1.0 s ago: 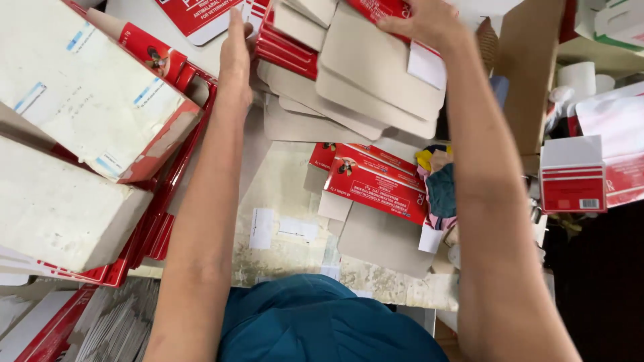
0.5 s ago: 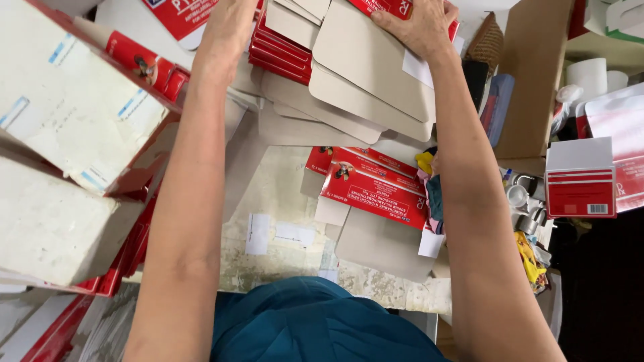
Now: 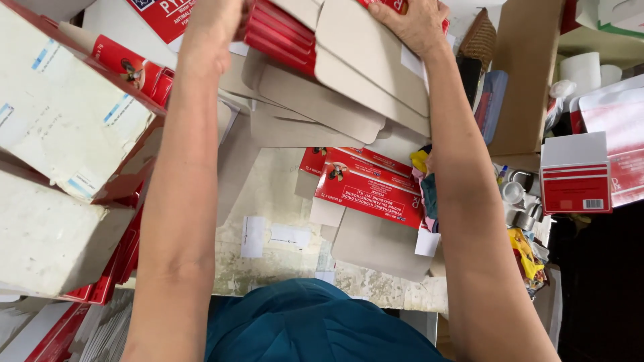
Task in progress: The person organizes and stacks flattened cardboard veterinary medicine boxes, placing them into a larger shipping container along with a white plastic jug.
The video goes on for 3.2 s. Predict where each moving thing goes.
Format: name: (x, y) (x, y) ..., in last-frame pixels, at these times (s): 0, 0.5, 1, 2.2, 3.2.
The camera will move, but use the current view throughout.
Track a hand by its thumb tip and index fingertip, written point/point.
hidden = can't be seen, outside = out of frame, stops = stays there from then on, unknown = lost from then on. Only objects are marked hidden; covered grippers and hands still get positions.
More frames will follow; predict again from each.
stack of flattened red cardboard boxes: (342, 40) (348, 44) (365, 63) outside outside
left hand: outside/(253, 6) outside (291, 70)/(274, 26) outside outside
right hand: (370, 11)/outside (367, 26)/outside (485, 76)/(509, 37) outside/(108, 339) outside

